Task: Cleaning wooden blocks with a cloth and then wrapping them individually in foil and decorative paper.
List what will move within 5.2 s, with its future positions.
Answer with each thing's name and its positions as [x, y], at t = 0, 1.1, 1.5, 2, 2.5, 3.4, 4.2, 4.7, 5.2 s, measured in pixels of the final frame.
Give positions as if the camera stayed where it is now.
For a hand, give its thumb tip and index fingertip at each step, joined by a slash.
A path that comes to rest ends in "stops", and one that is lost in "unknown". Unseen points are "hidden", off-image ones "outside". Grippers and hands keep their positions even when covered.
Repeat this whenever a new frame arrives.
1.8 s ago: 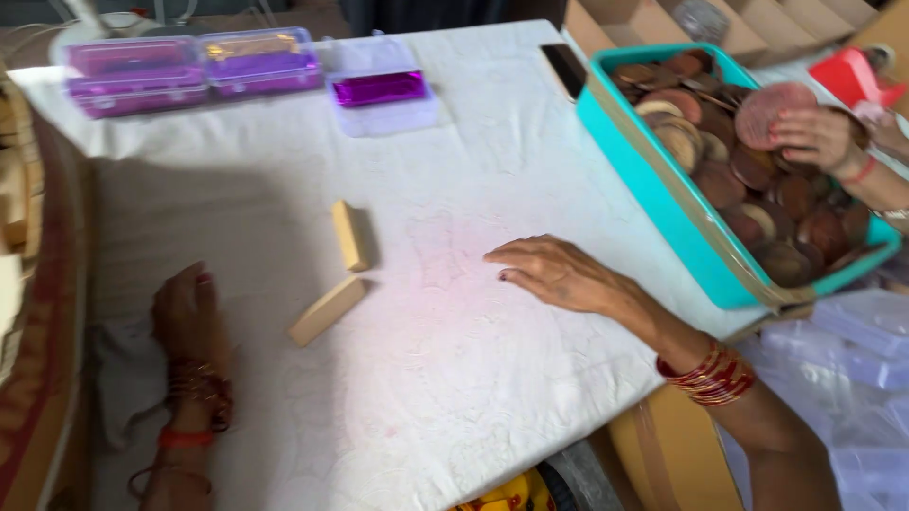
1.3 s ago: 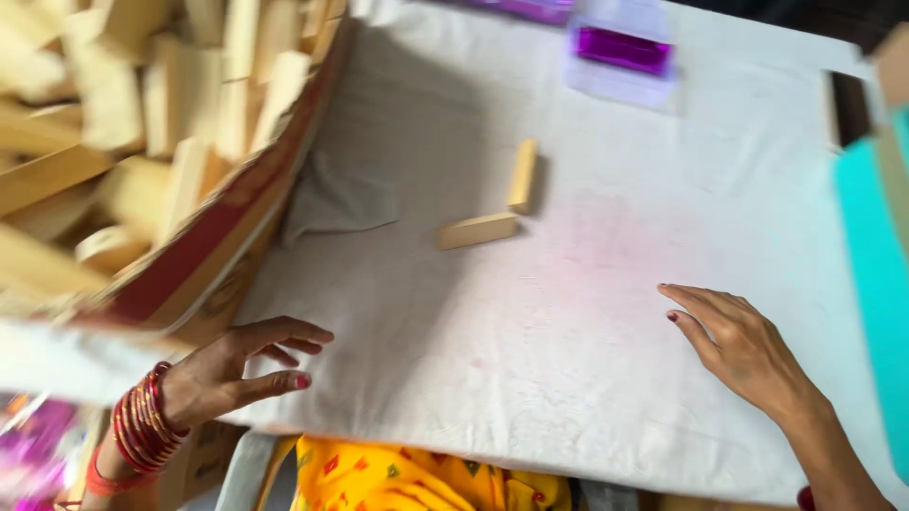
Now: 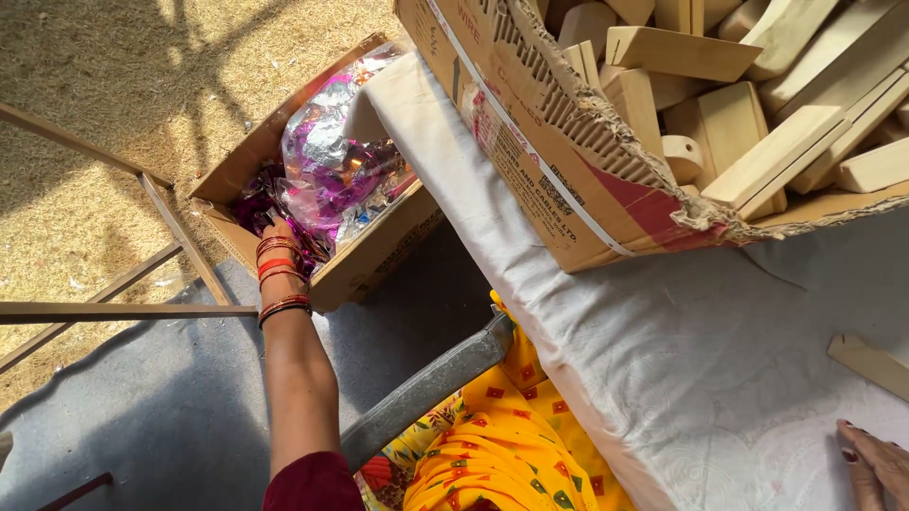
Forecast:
purple and silver foil sheet: [264, 210] [244, 220] [248, 225] [241, 222] [693, 408] [870, 444] [854, 387] [799, 378] [841, 344]
pale wooden block: [871, 365] [871, 365] [871, 365] [871, 365] [871, 365] [871, 365] hidden hidden [824, 362]
left hand: [294, 234]/[278, 221] [273, 239]/[267, 241] [284, 256]/[271, 251] [226, 238]/[217, 242] [672, 400]/[698, 353] [855, 484]/outside [836, 296]/[883, 307] [839, 378]/outside outside/[901, 239]
right hand: [843, 438]/[838, 425] [840, 447]/[839, 432] [847, 452]/[847, 432] [844, 452]/[842, 431] outside/[877, 467] [868, 450]/outside [890, 460]/outside [844, 447]/[873, 433] [843, 396]/[853, 318]

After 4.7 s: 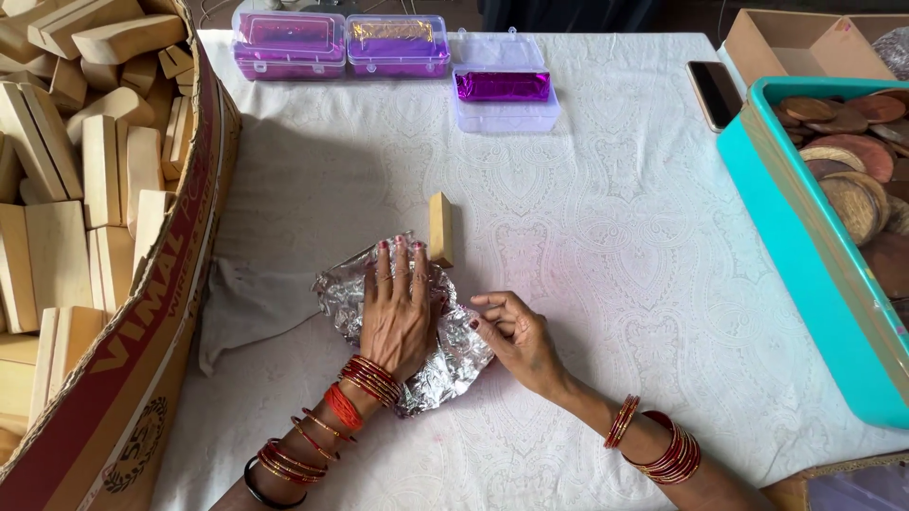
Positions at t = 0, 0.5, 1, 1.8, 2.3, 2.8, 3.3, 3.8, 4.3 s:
purple and silver foil sheet: [419, 329] [378, 316] [420, 318] [472, 296] [470, 303] [465, 291] [466, 292] [477, 313] [481, 328]
pale wooden block: hidden [421, 298] [566, 265] [621, 279] stops
yellowish wooden block: [440, 229] [437, 221] [605, 222] [665, 249] stops
left hand: [433, 298]/[414, 245] [379, 281]/[320, 235] [428, 287]/[383, 238] [507, 297]/[506, 243] [451, 289]/[470, 257] [439, 254]/[457, 226] [434, 261]/[458, 229] [451, 272]/[455, 224] [450, 264]/[448, 218]
right hand: [479, 327]/[478, 300] [455, 294]/[394, 265] [562, 280]/[577, 261] [536, 291]/[538, 277] [443, 280]/[421, 224] [460, 330]/[427, 307] [481, 418]/[437, 387] [461, 285]/[466, 233] [480, 246]/[476, 223]

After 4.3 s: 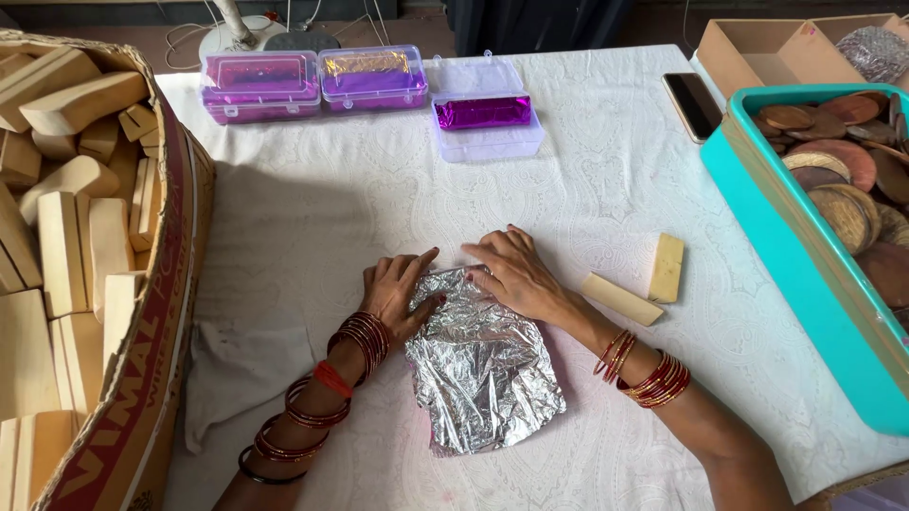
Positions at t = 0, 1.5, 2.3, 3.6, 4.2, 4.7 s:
purple and silver foil sheet: [480, 362] [466, 356] [463, 353] [457, 350] [466, 351] [466, 345]
left hand: [442, 297]/[435, 248] [408, 273]/[403, 245] [488, 335]/[477, 277] [487, 343]/[477, 282] [491, 341]/[479, 277] [493, 338]/[480, 275]
right hand: [472, 274]/[465, 248] [485, 270]/[485, 268] [489, 260]/[495, 259] [508, 424]/[496, 417] [531, 446]/[524, 440] [491, 497]/[496, 441]

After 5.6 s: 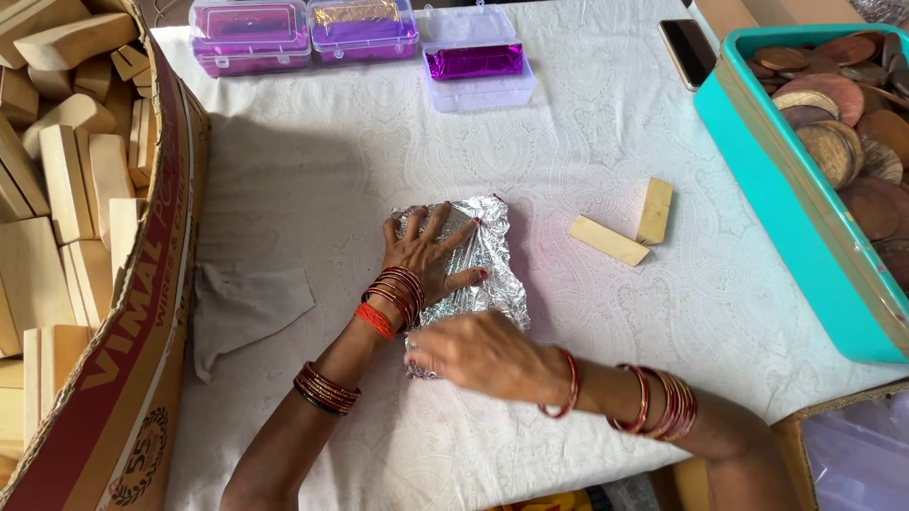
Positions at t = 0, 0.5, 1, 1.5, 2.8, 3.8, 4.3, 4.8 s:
purple and silver foil sheet: [462, 284] [465, 296] [461, 291] [462, 291] [459, 304] stops
pale wooden block: [608, 240] [608, 240] [608, 240] [608, 240] [549, 235] [452, 251] [466, 245] [463, 245]
left hand: [488, 280]/[477, 221] [467, 283]/[464, 232] [466, 242]/[460, 220] [480, 240]/[497, 217] [496, 279]/[499, 249] [444, 277]/[434, 228] [423, 265]/[435, 227] [436, 270]/[428, 218]
right hand: [417, 357]/[421, 343] [451, 292]/[461, 230] [451, 302]/[467, 238] [454, 358]/[431, 315] [555, 251]/[550, 213] [468, 237]/[459, 235] [604, 204]/[641, 163] [623, 218]/[656, 178]

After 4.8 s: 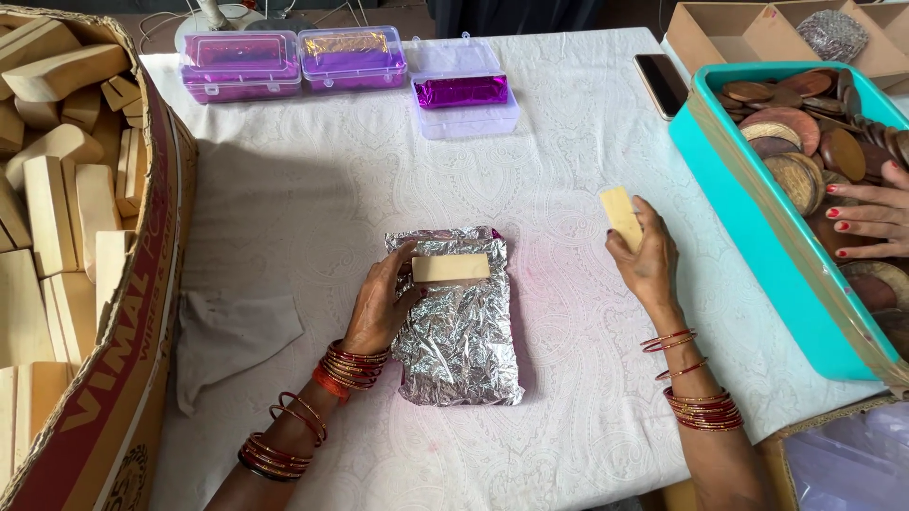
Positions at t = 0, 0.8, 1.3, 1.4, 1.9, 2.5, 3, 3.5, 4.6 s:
pale wooden block: [450, 267] [448, 274] [454, 275] [454, 275] [452, 274] [453, 280] [452, 287] [456, 288] [443, 285]
yellowish wooden block: [622, 219] [449, 252] [453, 262] [453, 260] [451, 262] [452, 268] [452, 274] [453, 273] [441, 271]
left hand: [424, 292]/[415, 241] [430, 299]/[417, 249] [421, 292]/[417, 247] [422, 292]/[416, 249] [418, 289]/[414, 254] [421, 304]/[417, 253] [385, 253]/[379, 229] [402, 256]/[393, 226] [408, 257]/[411, 245]
right hand: [605, 238]/[635, 198] [458, 263]/[452, 225] [462, 287]/[457, 241] [474, 291]/[467, 241] [482, 286]/[474, 248] [481, 296]/[482, 247] [481, 302]/[482, 249] [496, 268]/[493, 234] [450, 299]/[447, 263]

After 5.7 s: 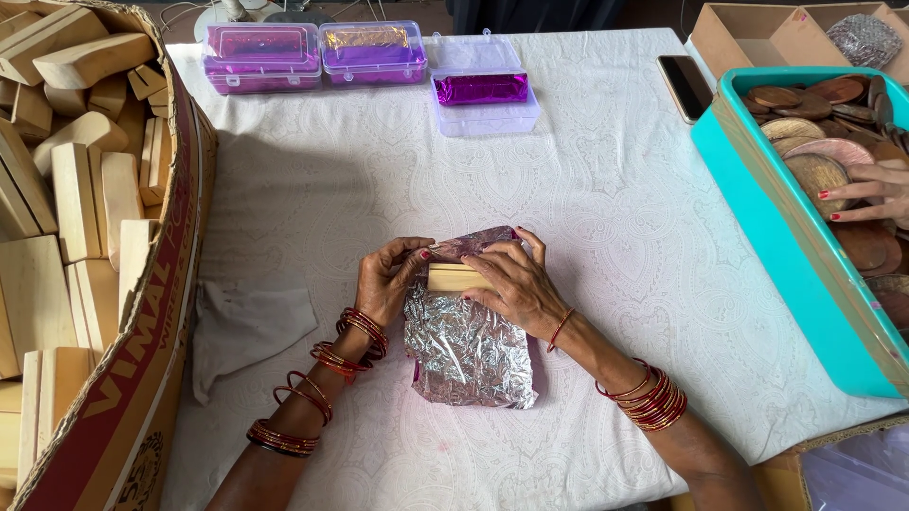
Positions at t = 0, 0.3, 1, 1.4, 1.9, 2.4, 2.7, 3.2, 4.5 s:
left hand: [425, 255]/[429, 243] [425, 254]/[432, 246] [426, 254]/[432, 247] [434, 261]/[438, 249] [441, 286]/[440, 262] [441, 292]/[441, 276] [458, 255]/[463, 231] [460, 287]/[462, 265] [461, 288]/[458, 274]
right hand: [466, 301]/[465, 261] [467, 303]/[463, 262] [469, 304]/[462, 261] [477, 293]/[483, 228] [491, 294]/[481, 267] [497, 293]/[482, 279] [496, 294]/[481, 281] [503, 292]/[486, 281] [465, 379]/[435, 345]

